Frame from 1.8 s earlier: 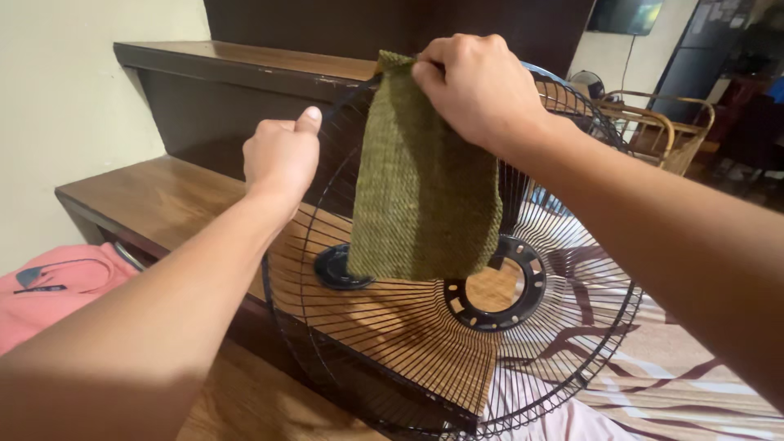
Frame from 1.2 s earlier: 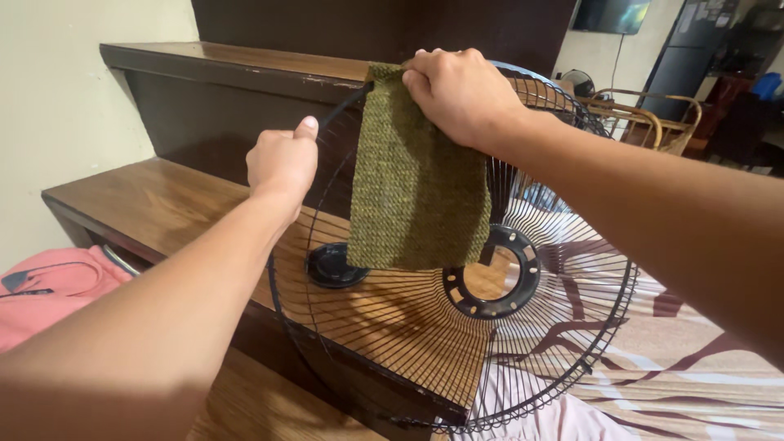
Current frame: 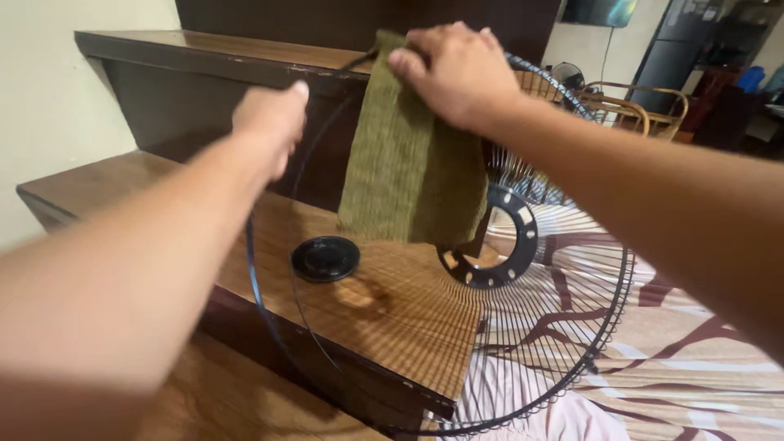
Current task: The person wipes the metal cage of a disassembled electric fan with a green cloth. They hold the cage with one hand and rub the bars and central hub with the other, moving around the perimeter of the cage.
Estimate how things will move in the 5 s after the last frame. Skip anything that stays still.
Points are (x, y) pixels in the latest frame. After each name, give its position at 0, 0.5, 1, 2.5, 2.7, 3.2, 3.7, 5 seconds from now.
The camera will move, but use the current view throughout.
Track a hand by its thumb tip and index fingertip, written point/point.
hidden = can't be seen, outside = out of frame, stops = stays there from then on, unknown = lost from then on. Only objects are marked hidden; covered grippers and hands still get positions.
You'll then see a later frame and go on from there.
black wire fan cage: (451, 235) (453, 237) (449, 249) (478, 263) (479, 265) (487, 262) stops
green cloth: (413, 159) (420, 153) (423, 179) (443, 205) (438, 189) (441, 178) (446, 168) (475, 244)
left hand: (303, 85)/(303, 121) (311, 71)/(310, 110) (302, 93)/(300, 134) (294, 163)/(304, 198) (292, 167)/(306, 207) (295, 171)/(313, 215) (295, 175)/(305, 210) (297, 178)/(304, 218)
right hand: (394, 54)/(416, 35) (408, 45)/(425, 25) (420, 78)/(435, 36) (380, 91)/(414, 89) (420, 74)/(429, 68) (418, 76)/(422, 72) (450, 84)/(429, 58) (490, 198)/(466, 155)

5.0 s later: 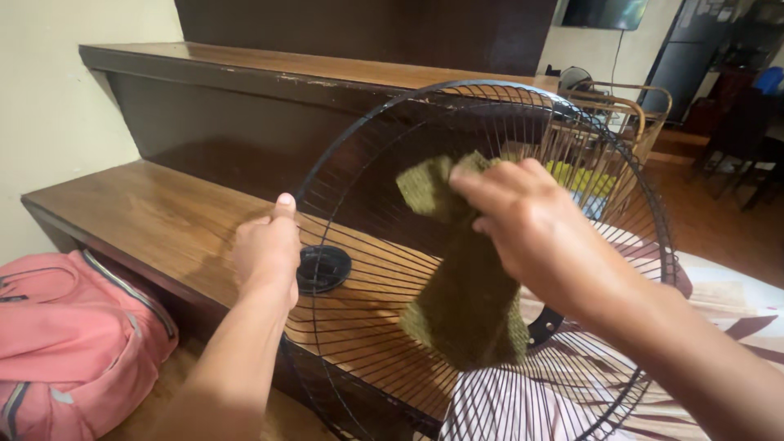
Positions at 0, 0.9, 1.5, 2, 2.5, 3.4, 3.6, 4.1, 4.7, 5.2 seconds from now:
black wire fan cage: (480, 279) (474, 278) (469, 279) (468, 282) (471, 285) (446, 272) (443, 277) (362, 362) (373, 376) (392, 374)
green cloth: (466, 269) (479, 276) (479, 283) (465, 267) (451, 220) (456, 186) (440, 201) (366, 298) (365, 338) (349, 361)
left hand: (286, 197)/(295, 238) (285, 189)/(294, 232) (283, 186)/(289, 225) (281, 186)/(289, 228) (287, 192)/(291, 234) (229, 166)/(232, 208) (214, 191)/(215, 233) (150, 280)/(149, 315) (191, 318)/(200, 350) (203, 343)/(229, 372)
right hand: (481, 221)/(455, 176) (493, 210)/(463, 205) (500, 238)/(472, 229) (488, 205)/(461, 199) (459, 150)/(437, 138) (480, 100)/(460, 74) (467, 110)/(445, 80) (394, 224)/(365, 213) (381, 273)/(360, 262) (365, 314)/(341, 291)

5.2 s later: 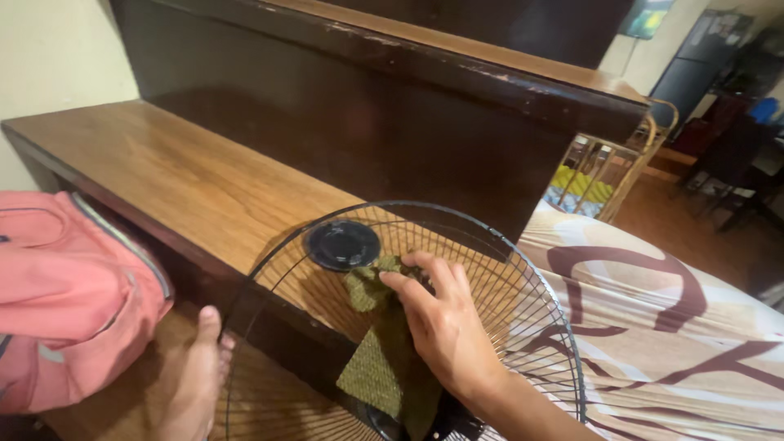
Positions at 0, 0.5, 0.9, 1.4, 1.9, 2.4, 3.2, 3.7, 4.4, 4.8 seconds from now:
black wire fan cage: (404, 361) (385, 380) (383, 401) (380, 377) (376, 379) (378, 380) (387, 397) (393, 412) stops
green cloth: (390, 349) (379, 364) (376, 373) (387, 322) (390, 362) (390, 333) (389, 350) (387, 349) (388, 375) (382, 388)
left hand: (209, 311)/(233, 344) (296, 282)/(283, 264) (344, 357)/(338, 267) (332, 355)/(332, 269) (347, 348)/(334, 265) (342, 347)/(338, 267) (343, 340)/(337, 265) (338, 330)/(339, 258) (346, 349)/(338, 264) (344, 352)/(337, 266)
right hand: (408, 301)/(386, 274) (400, 311)/(381, 289) (396, 320)/(373, 302) (401, 257)/(384, 246) (412, 303)/(384, 294) (396, 263)/(373, 261) (402, 295)/(381, 278) (402, 289)/(379, 272) (414, 323)/(384, 311) (414, 339)/(376, 328)

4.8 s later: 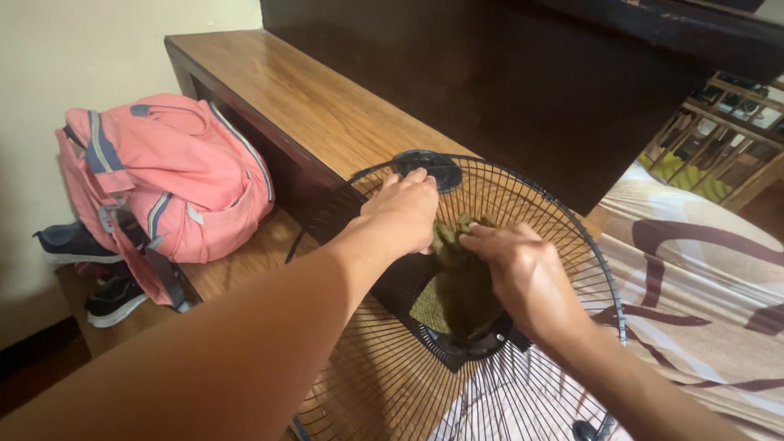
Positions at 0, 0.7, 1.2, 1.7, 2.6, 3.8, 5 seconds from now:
black wire fan cage: (456, 316) (466, 305) (467, 301) (471, 307) (463, 307) (450, 318) (461, 308)
green cloth: (458, 282) (509, 206) (530, 205) (543, 210) (538, 223) (530, 232) (505, 260)
left hand: (425, 252)/(430, 177) (433, 242)/(439, 193) (434, 229)/(440, 188) (434, 246)/(437, 189) (420, 253)/(429, 190) (402, 248)/(416, 190) (412, 246)/(420, 189)
right hand: (497, 246)/(463, 228) (475, 157)/(465, 151) (520, 164)/(504, 162) (496, 153)/(492, 131) (524, 171)/(508, 168) (522, 176)/(498, 168) (520, 240)/(492, 219)

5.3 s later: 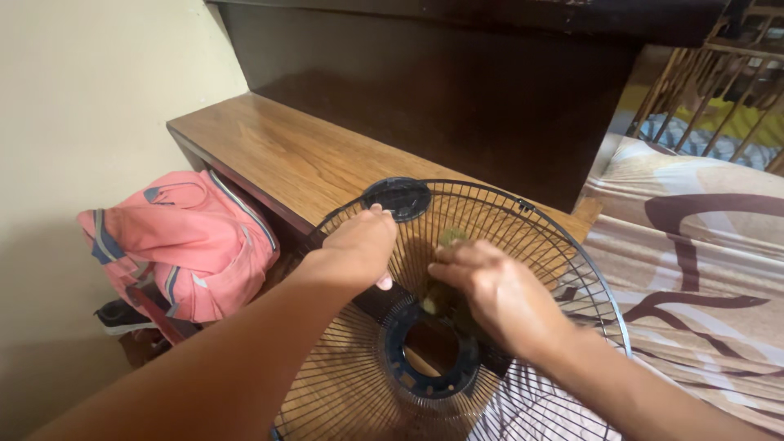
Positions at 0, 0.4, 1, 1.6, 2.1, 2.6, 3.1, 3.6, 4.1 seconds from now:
green cloth: (451, 292) (453, 336) (469, 351) (467, 274) (471, 311) (478, 304) (479, 278) (530, 241) (529, 223)
left hand: (383, 282)/(381, 211) (384, 280)/(385, 224) (383, 283)/(384, 214) (389, 286)/(385, 241) (405, 289)/(387, 242) (407, 290)/(389, 228) (405, 292)/(384, 223) (406, 256)/(419, 193) (404, 273)/(417, 200)
right hand: (482, 279)/(444, 260) (433, 298)/(432, 279) (441, 305)/(427, 286) (465, 220)/(462, 209) (492, 273)/(461, 245) (502, 264)/(463, 230) (494, 236)/(467, 207) (531, 202)/(534, 197) (487, 180)/(489, 171)

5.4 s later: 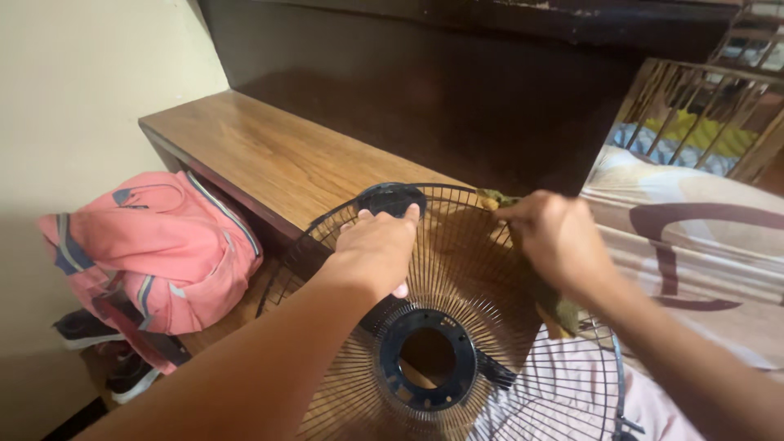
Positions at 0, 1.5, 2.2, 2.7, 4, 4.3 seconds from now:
black wire fan cage: (434, 343) (435, 346) (433, 346) (426, 345) (437, 374) (429, 383)
green cloth: (533, 269) (478, 238) (493, 227) (492, 220) (390, 238) (407, 309)
left hand: (389, 286)/(411, 205) (396, 288)/(408, 204) (395, 284)/(413, 207) (445, 237)/(417, 173) (399, 339)/(346, 251) (370, 325)/(339, 248)
right hand: (518, 222)/(504, 211) (520, 278)/(472, 240) (523, 266)/(509, 228) (522, 246)/(512, 215) (443, 252)/(432, 233) (457, 333)/(448, 292)

